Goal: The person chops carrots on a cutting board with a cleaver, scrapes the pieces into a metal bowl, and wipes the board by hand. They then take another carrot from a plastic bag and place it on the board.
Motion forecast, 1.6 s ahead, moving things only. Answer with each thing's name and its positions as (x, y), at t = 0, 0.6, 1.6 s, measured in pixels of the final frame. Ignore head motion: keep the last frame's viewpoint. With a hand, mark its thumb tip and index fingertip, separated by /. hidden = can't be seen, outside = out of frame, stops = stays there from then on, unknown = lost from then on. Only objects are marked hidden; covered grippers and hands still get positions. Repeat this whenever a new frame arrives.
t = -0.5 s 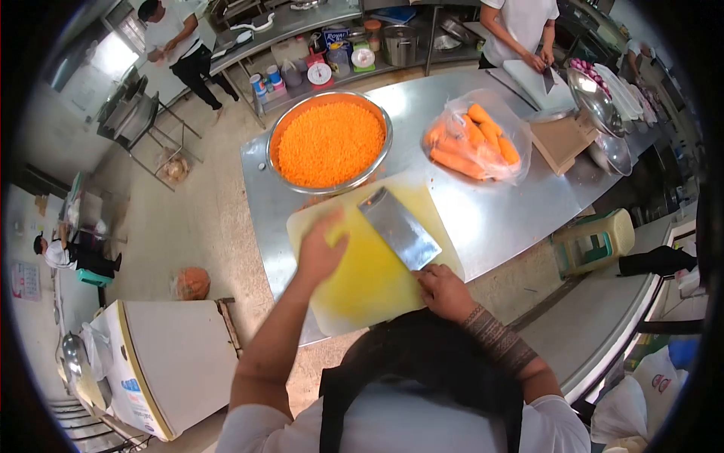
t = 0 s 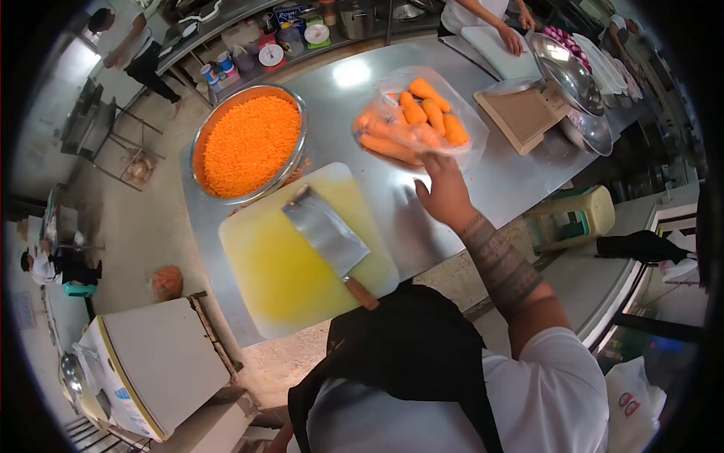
clear plastic bag of carrots: (416, 121) (417, 136) (404, 153)
left hand: (337, 347)/(338, 329) (367, 348)/(362, 337) (354, 354)/(346, 340)
right hand: (420, 182)/(420, 154) (414, 197)/(413, 196) (448, 193)/(446, 180)

